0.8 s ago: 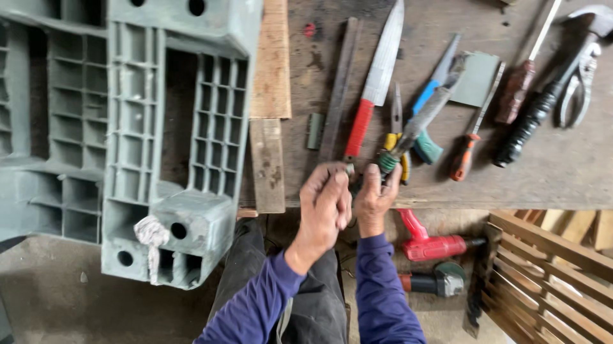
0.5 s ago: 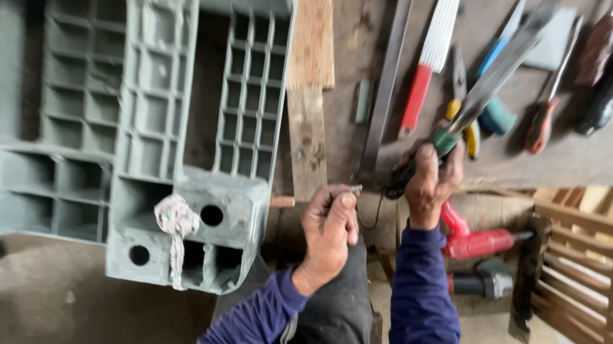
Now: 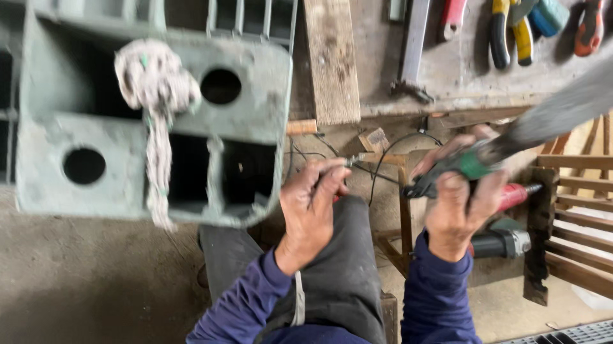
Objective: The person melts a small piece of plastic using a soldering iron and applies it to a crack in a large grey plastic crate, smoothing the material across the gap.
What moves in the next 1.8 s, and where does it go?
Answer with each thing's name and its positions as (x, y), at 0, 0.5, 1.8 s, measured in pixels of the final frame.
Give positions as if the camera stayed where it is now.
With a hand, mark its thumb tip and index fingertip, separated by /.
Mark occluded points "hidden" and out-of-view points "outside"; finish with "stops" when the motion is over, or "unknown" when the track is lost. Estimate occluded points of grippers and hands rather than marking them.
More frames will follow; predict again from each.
soldering iron with green and black handle: (501, 147) (391, 196) (437, 161)
small grey plastic piece: (351, 161) (344, 124) (310, 119)
left hand: (339, 173)/(342, 161) (333, 138)/(329, 129) (311, 141)/(303, 133)
right hand: (456, 176)/(471, 136) (396, 238)/(399, 206) (482, 186)/(463, 164)

